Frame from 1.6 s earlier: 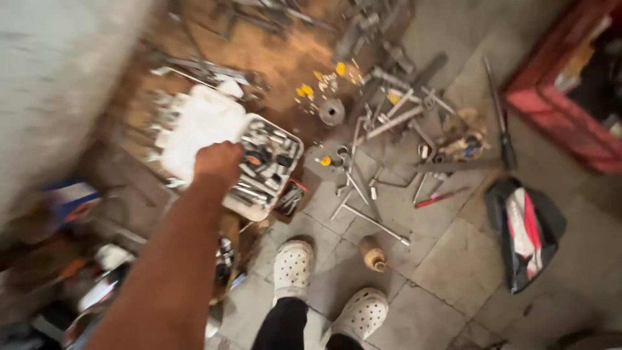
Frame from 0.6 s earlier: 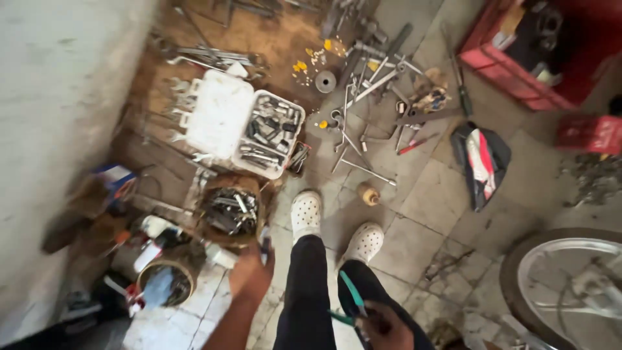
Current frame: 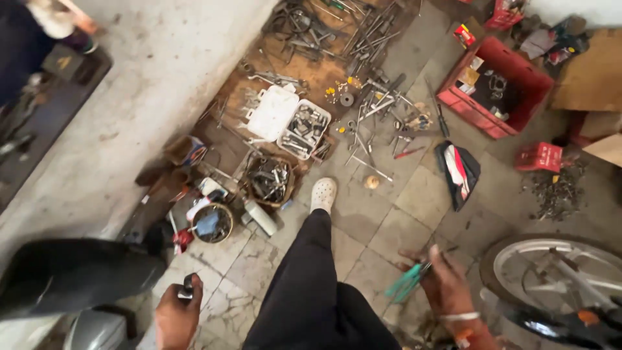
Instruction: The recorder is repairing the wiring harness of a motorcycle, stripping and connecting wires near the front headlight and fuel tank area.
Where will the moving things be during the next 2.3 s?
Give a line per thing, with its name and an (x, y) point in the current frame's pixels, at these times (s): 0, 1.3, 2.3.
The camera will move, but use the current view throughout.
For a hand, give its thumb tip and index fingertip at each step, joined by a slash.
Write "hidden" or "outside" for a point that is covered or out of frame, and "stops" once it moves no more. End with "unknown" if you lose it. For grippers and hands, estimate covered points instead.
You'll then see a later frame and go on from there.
teal-handled wire stripper: (412, 278) outside outside
small black tape roll: (186, 290) outside outside
left hand: (200, 282)/(190, 298) (6, 316)/outside outside
right hand: (430, 256)/(417, 262) outside/(247, 346) outside/(230, 334)

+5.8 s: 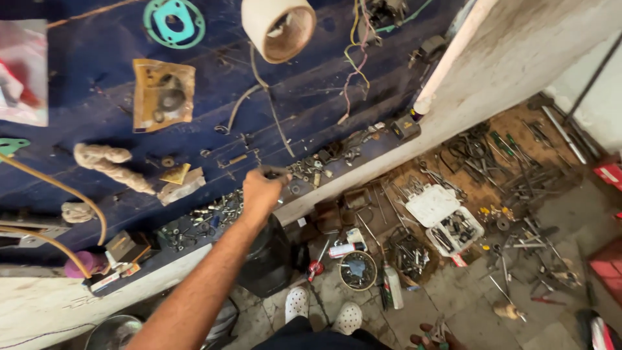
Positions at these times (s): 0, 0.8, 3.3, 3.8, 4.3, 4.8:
teal-handled wire stripper: (438, 336) (440, 347) hidden outside (484, 249) (519, 267)
small black tape roll: (272, 176) hidden hidden hidden (356, 247) (370, 255)
grey sleeved cable with green wire: hidden hidden hidden (381, 164) (416, 232) (433, 249)
orange wire: hidden hidden hidden (412, 140) (457, 226) (478, 249)
left hand: (289, 176)/(286, 172) (303, 190)/(299, 198) (347, 146)/(339, 148) (365, 179)/(363, 184) (380, 248)/(380, 251) (397, 258)/(390, 260)
right hand: (422, 340)/(423, 328) (432, 348)/(432, 338) unknown

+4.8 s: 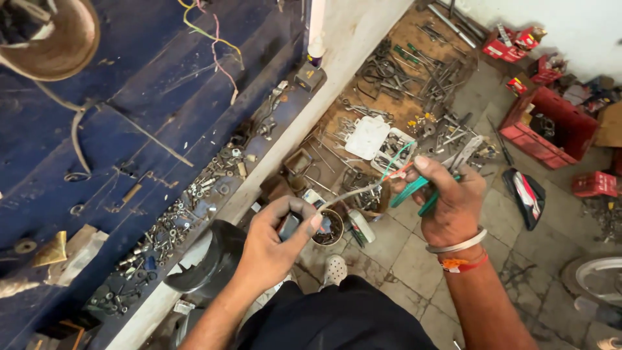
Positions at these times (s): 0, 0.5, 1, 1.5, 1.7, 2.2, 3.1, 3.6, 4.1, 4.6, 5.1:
teal-handled wire stripper: (437, 177) (459, 175) (470, 176) (475, 174) (473, 173) (589, 168) (517, 223) (494, 247) (411, 238) (330, 213) (258, 135)
small black tape roll: (289, 227) (323, 254) hidden hidden hidden hidden hidden hidden hidden hidden hidden
grey sleeved cable with green wire: (352, 192) (371, 213) (379, 215) (384, 212) (384, 213) (344, 228) (274, 166) hidden hidden hidden hidden
orange wire: (394, 175) (423, 176) (421, 181) (420, 181) (421, 179) (534, 149) (457, 221) (440, 242) (365, 243) (270, 220) (174, 103)
left hand: (317, 219)/(313, 222) (334, 234)/(344, 243) (359, 216)/(364, 247) (364, 223)/(356, 253) (365, 226)/(355, 255) (327, 260)/(319, 275) (273, 181)/(263, 186) (246, 133)/(234, 137) (355, 232)/(357, 227) (302, 228)/(297, 235) (211, 171)/(204, 174)
right hand: (423, 162)/(419, 165) (450, 158)/(444, 166) (453, 161)/(450, 165) (451, 159)/(455, 162) (450, 157)/(455, 161) (604, 134)/(593, 147) (518, 201)/(507, 206) (494, 228)/(484, 229) (408, 218)/(405, 219) (323, 193)/(318, 195) (256, 117)/(254, 121)

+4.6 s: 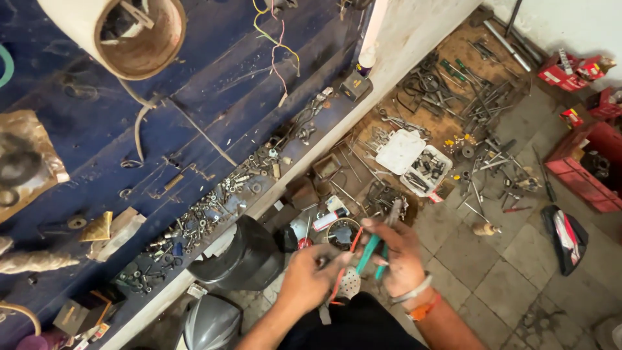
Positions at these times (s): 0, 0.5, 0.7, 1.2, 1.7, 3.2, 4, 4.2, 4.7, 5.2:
teal-handled wire stripper: (379, 245) (303, 150) (291, 133) (291, 130) (339, 149) (608, 291) (576, 283) (538, 290) (534, 289) (520, 298)
orange wire: (346, 262) (265, 148) (265, 119) (268, 108) (328, 172) stops
thin black wire: hidden hidden hidden hidden hidden outside outside outside (513, 274) (505, 292)
left hand: (349, 257)/(342, 263) (259, 183)/(251, 185) (262, 156)/(252, 160) (263, 150)/(258, 148) (301, 161)/(284, 148) outside outside (522, 333)/outside (533, 326)/outside outside
right hand: (374, 224)/(367, 224) (304, 132)/(301, 136) (289, 117)/(290, 117) (286, 116)/(288, 117) (335, 127)/(331, 131) (603, 288)/(559, 248) (604, 293)/(566, 215) (558, 289)/(553, 213) (525, 292)/(566, 251) (511, 296)/(527, 265)

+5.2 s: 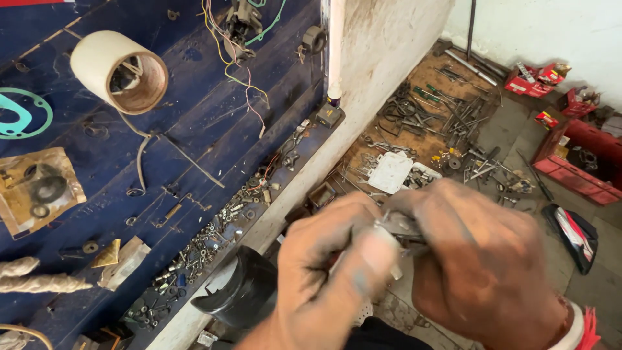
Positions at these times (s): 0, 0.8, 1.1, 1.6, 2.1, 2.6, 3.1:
teal-handled wire stripper: (406, 228) (386, 246) (394, 237) (455, 214) (486, 270) (589, 336) outside
small black tape roll: hidden hidden hidden (328, 230) (368, 248) (481, 247) hidden
thin black wire: (379, 216) (334, 214) (338, 210) (345, 202) (390, 224) (591, 286) outside
left hand: (385, 229)/(373, 269) (359, 242)/(340, 249) (354, 225)/(330, 239) (384, 224)/(343, 234) (422, 249)/(379, 254) (506, 219)/(506, 236) outside
right hand: (404, 230)/(404, 200) (387, 265)/(372, 251) (377, 233)/(364, 218) (425, 222)/(415, 191) (448, 269)/(447, 251) (576, 320)/(559, 305) outside

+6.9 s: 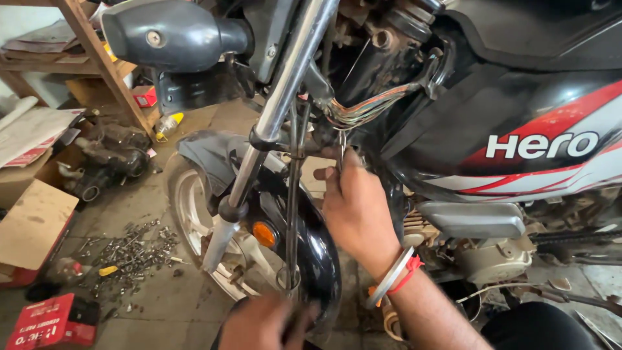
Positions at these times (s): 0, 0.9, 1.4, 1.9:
teal-handled wire stripper: (342, 156) (336, 152) (340, 158) (311, 274)
left hand: (308, 295)/(297, 283) (326, 133)/(321, 131) (323, 137)/(322, 135) (306, 125)/(306, 133)
right hand: (331, 169)/(330, 163) (325, 177)/(334, 168) (316, 176)/(328, 166) (288, 260)/(288, 247)

